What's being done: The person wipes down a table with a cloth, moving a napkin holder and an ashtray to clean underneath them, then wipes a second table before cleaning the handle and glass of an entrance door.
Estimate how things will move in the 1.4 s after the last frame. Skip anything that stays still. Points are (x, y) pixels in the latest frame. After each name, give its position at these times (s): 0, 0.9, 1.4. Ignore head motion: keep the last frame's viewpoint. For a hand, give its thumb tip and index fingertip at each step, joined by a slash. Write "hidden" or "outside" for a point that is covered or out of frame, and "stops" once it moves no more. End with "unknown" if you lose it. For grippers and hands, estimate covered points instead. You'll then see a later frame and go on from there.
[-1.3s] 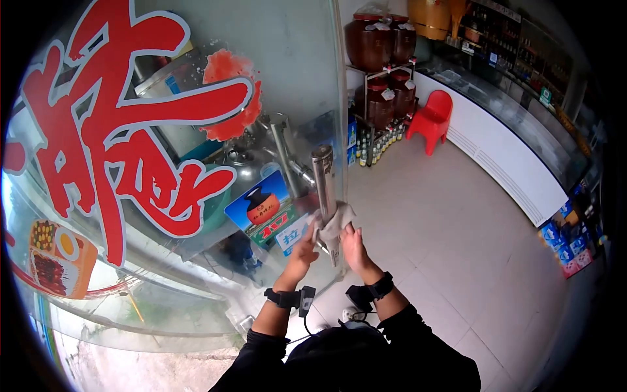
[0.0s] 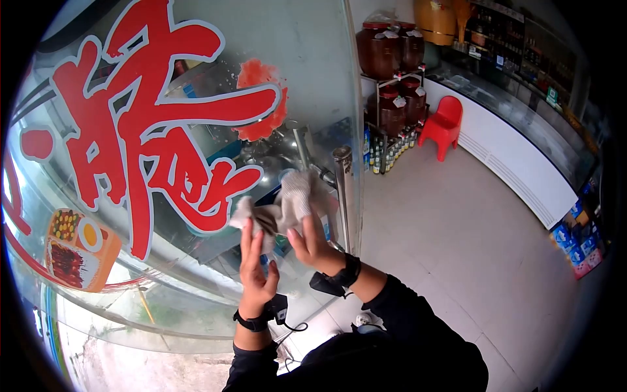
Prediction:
light gray cleaning cloth: (277, 206) (291, 230) (292, 228)
left hand: (272, 263)/(262, 230) (283, 268)/(273, 244) (277, 261)/(270, 241)
right hand: (288, 232)/(297, 199) (298, 244)/(310, 221) (296, 237)/(307, 216)

